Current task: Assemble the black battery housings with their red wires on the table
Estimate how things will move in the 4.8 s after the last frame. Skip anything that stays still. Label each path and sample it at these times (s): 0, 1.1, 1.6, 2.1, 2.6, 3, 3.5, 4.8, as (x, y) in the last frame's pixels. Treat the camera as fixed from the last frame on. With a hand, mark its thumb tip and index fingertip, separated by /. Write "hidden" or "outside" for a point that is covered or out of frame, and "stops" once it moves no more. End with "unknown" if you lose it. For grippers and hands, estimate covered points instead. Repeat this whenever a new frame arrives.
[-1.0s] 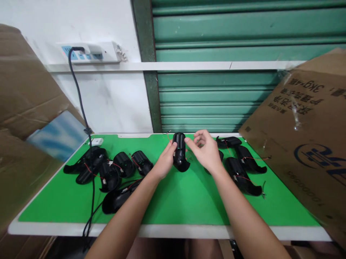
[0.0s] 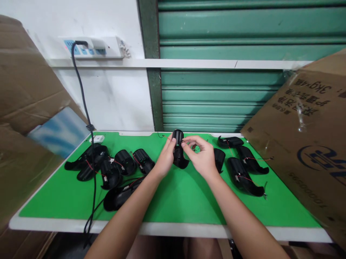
black battery housing with red wires: (180, 149) (180, 153) (180, 154) (179, 152) (179, 152) (182, 149) (187, 152) (187, 153)
left hand: (176, 137)/(179, 131) (179, 139)/(183, 137) (179, 139)/(183, 138) (177, 140)/(180, 135) (177, 141)/(181, 135) (180, 142)/(179, 132) (183, 149)/(185, 133) (185, 149)/(185, 135)
right hand: (182, 144)/(181, 141) (184, 149)/(183, 141) (183, 149)/(182, 147) (183, 150)/(181, 149) (183, 151)/(181, 153) (188, 145)/(191, 131) (188, 151)/(185, 130) (187, 154)/(184, 133)

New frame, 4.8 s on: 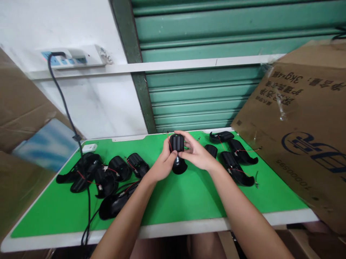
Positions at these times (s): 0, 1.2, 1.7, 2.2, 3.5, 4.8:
black battery housing with red wires: (178, 153) (184, 162) stops
black battery housing with red wires: (138, 165) (138, 165) (131, 164) (140, 151) (170, 139) (168, 151)
left hand: (176, 149)/(175, 135) (166, 159)/(166, 149) (176, 160)/(173, 149) (177, 157)/(174, 149) (154, 137)/(167, 132) (171, 142)/(172, 140)
right hand: (179, 154)/(174, 133) (187, 148)/(185, 144) (133, 183)/(135, 162) (144, 156)/(149, 153) (181, 139)/(178, 133) (182, 141)/(179, 133)

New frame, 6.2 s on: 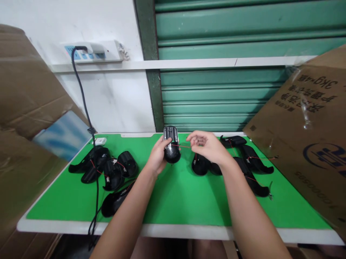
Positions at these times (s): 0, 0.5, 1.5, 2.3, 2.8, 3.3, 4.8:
black battery housing with red wires: (171, 144) (176, 148) (173, 149) (169, 150) (172, 148) (179, 145) (177, 144)
left hand: (175, 138)/(173, 136) (182, 150)/(179, 136) (177, 148)/(178, 130) (176, 150)/(178, 134) (175, 148)/(175, 131) (174, 143)/(176, 131) (177, 140)/(171, 129)
right hand: (192, 148)/(186, 142) (180, 137)/(182, 137) (179, 146)/(174, 134) (178, 146)/(174, 143) (178, 146)/(176, 142) (180, 144)/(178, 124) (183, 140)/(184, 124)

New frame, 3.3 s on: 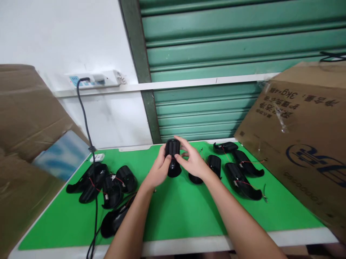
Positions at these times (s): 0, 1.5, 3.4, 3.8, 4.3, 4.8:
black battery housing with red wires: (173, 157) (172, 157) (181, 163) stops
black battery housing with red wires: (115, 219) (115, 219) (126, 200) (171, 170) (166, 165) (164, 164)
right hand: (176, 155)/(173, 137) (179, 150)/(178, 136) (137, 195)/(139, 187) (172, 159)/(169, 151) (167, 153)/(169, 151) (167, 161)/(161, 158)

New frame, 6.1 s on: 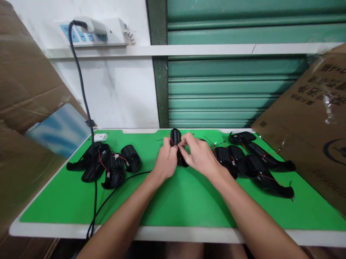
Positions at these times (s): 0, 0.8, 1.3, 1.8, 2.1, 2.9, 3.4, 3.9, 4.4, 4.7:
black battery housing with red wires: (177, 147) (183, 149) (182, 148) (167, 140) (171, 141) (187, 155) (194, 164) stops
black battery housing with red wires: (131, 158) (131, 158) (131, 158) (131, 158) (131, 158) (133, 160) (169, 131) (178, 134) (174, 136) (176, 136)
left hand: (175, 145)/(174, 146) (180, 146)/(182, 140) (181, 147)/(184, 138) (169, 138)/(167, 131) (169, 138)/(170, 133) (188, 148)/(180, 143) (186, 149)/(183, 143) (156, 143)/(152, 157) (166, 140)/(168, 147) (161, 140)/(158, 150)
right hand: (182, 147)/(179, 146) (183, 147)/(179, 124) (181, 147)/(180, 123) (189, 139)/(185, 126) (203, 134)/(209, 145) (140, 164)/(142, 162) (182, 136)/(176, 135) (194, 137)/(187, 138) (189, 139)/(182, 139) (191, 136)/(185, 136)

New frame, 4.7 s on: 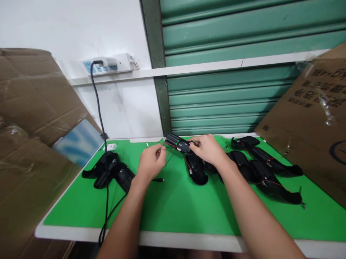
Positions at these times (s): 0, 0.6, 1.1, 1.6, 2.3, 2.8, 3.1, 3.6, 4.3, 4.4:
black battery housing with red wires: (178, 144) (173, 156) (171, 144) (170, 145) (180, 166) (176, 158) (174, 157) (177, 156) (171, 153) (172, 153)
left hand: (164, 148)/(161, 158) (157, 139)/(169, 150) (168, 149)/(173, 136) (180, 153)/(169, 132) (183, 159)/(189, 156) (178, 147)/(180, 143) (180, 149)/(180, 144) (178, 146)/(179, 142) (169, 145)/(171, 141) (170, 146)/(172, 142)
right hand: (192, 143)/(186, 143) (188, 151)/(182, 150) (193, 133)/(188, 138) (179, 146)/(179, 138) (183, 142)/(183, 141) (179, 139)/(183, 141) (179, 141)/(178, 143) (175, 142)/(178, 141) (174, 150)/(167, 141) (174, 151)/(169, 137)

